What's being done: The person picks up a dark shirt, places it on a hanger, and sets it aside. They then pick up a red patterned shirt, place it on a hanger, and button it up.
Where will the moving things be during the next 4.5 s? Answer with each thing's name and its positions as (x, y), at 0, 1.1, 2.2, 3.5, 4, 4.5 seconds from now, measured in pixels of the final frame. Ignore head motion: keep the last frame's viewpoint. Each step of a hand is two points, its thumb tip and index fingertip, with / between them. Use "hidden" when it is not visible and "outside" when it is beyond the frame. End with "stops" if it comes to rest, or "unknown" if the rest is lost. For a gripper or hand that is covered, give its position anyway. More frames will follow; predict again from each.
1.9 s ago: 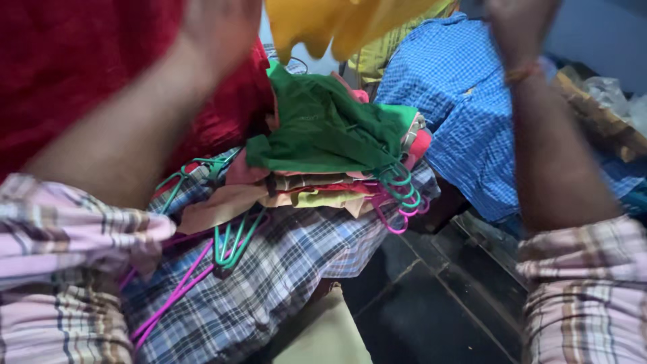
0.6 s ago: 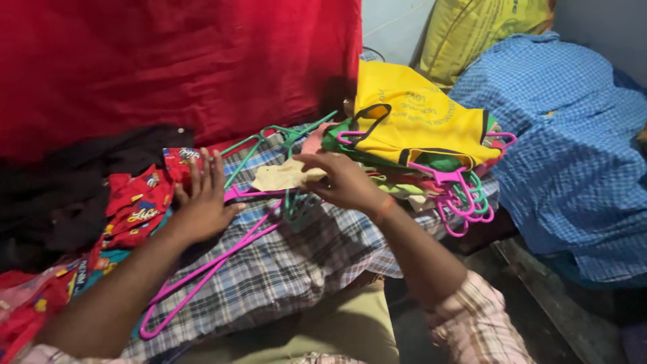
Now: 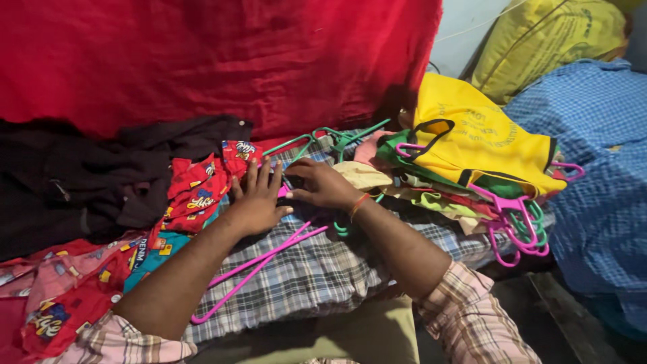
dark maroon button shirt: (86, 182) (86, 182) (86, 182) (202, 173) (211, 171) (202, 174)
pink plastic hanger: (283, 192) (282, 190) (257, 206) (215, 249) (215, 249) hidden
left hand: (290, 210)/(276, 164) (294, 201)/(281, 157) (215, 154)/(151, 97) (271, 174)/(238, 120) (271, 231)/(255, 151) (283, 204)/(256, 153)
right hand: (290, 197)/(284, 173) (291, 228)/(284, 212) (291, 188)/(291, 156) (310, 159)/(302, 141) (328, 141)/(325, 150) (320, 141)/(341, 123)

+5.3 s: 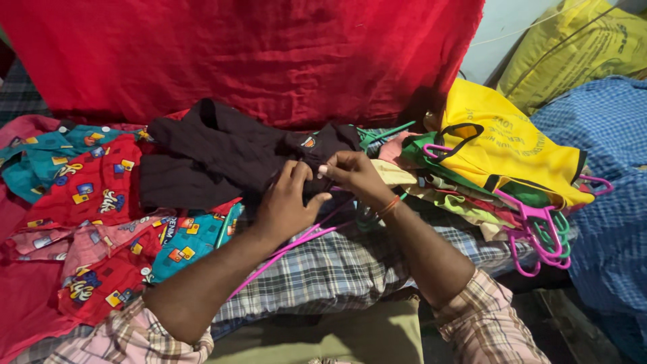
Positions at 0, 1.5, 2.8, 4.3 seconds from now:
left hand: (328, 197)/(308, 177) (304, 175)/(300, 175) (300, 169)/(297, 172) (314, 184)/(303, 183)
right hand: (323, 169)/(327, 176) (315, 181)/(323, 173) (324, 185)/(327, 186) (315, 188)/(320, 183)

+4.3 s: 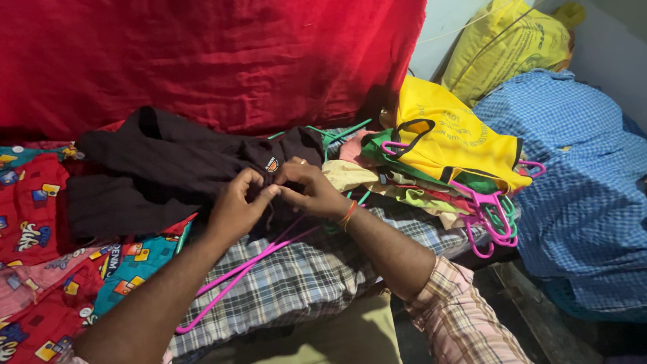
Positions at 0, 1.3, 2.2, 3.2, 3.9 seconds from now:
left hand: (275, 189)/(263, 189) (242, 177)/(242, 163) (274, 232)/(257, 148) (263, 198)/(281, 166) (247, 169)/(242, 167)
right hand: (277, 193)/(280, 187) (297, 192)/(308, 191) (303, 147)/(306, 134) (293, 188)/(308, 186) (299, 172)/(299, 151)

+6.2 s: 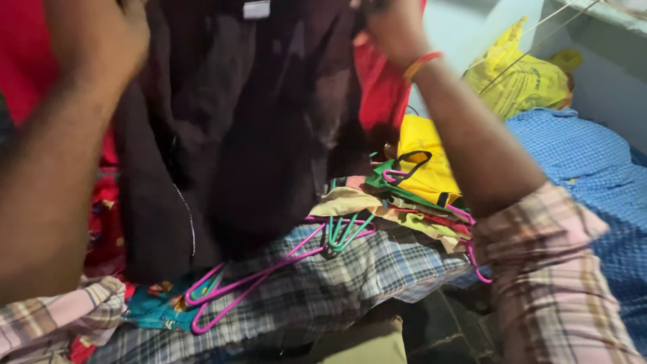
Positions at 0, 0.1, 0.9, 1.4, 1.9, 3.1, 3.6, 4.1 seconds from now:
dark maroon button shirt: (238, 126) (235, 138) (256, 196) (255, 173) (247, 202) (251, 200) (261, 189) (266, 180)
green plastic hanger: (339, 222) (339, 222) (345, 207) (398, 133) (287, 191) (310, 191) (333, 131) (310, 120)
cream garment: (346, 201) (346, 201) (346, 201) (390, 164) (384, 189) stops
left hand: outside/(129, 2) (134, 9)/(132, 7) (237, 136)/(232, 132) (232, 84)/(225, 84) (243, 123)/(244, 119) (222, 154)/(216, 154) (232, 101)/(223, 99) (251, 81)/(245, 82)
right hand: (340, 24)/(339, 0) (330, 43)/(327, 20) (361, 237)/(352, 229) (499, 110)/(491, 110) (293, 253)/(283, 243) (369, 149)/(371, 140) (397, 134)/(401, 129) (363, 141)/(363, 137)

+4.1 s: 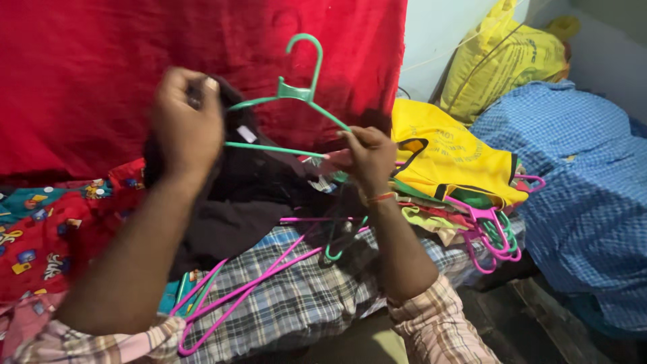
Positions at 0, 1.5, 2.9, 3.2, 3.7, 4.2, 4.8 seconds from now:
dark maroon button shirt: (243, 187) (220, 195) (236, 197) (244, 186) (241, 175) (256, 182) (278, 177)
green plastic hanger: (288, 119) (248, 151) (249, 148) (251, 137) (235, 116) (253, 122) (285, 115)
left hand: (217, 83)/(211, 84) (171, 143)/(160, 139) (176, 147)/(167, 146) (168, 147)/(155, 146) (149, 162)/(151, 142) (188, 150)/(174, 143) (245, 138)/(242, 94)
right hand: (345, 137)/(345, 133) (327, 170)/(321, 163) (327, 153)/(320, 146) (367, 135)/(367, 130) (318, 161)/(321, 152) (345, 140)/(351, 126) (366, 117)/(368, 109)

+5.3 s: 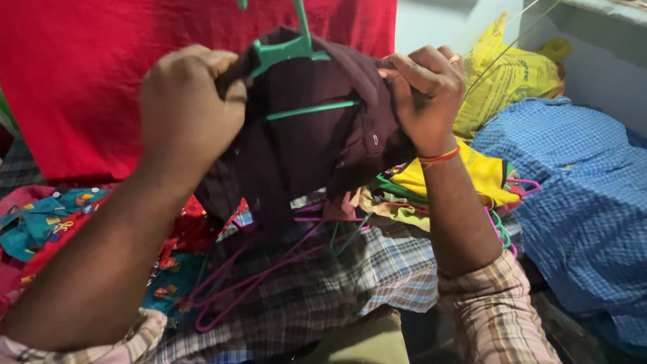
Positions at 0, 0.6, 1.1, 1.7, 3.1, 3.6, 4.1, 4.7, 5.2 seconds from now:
dark maroon button shirt: (298, 136) (334, 102) (336, 108) (363, 110) (364, 134) (353, 134) (400, 133) (369, 183) (327, 231)
green plastic hanger: (293, 73) (378, 14) (375, 23) (357, 26) (360, 63) (360, 58) (413, 44) (401, 57) (323, 145)
left hand: (247, 80)/(237, 63) (315, 46)/outside (275, 5)/outside (278, 25)/(265, 25) outside/(400, 5) unknown
right hand: (390, 74)/(388, 61) (445, 40)/(452, 37) (469, 26)/(478, 21) outside (462, 15)/(460, 29) (426, 55)/(421, 44) (509, 17)/(511, 12) (484, 46)/(481, 36) (350, 140)/(352, 137)

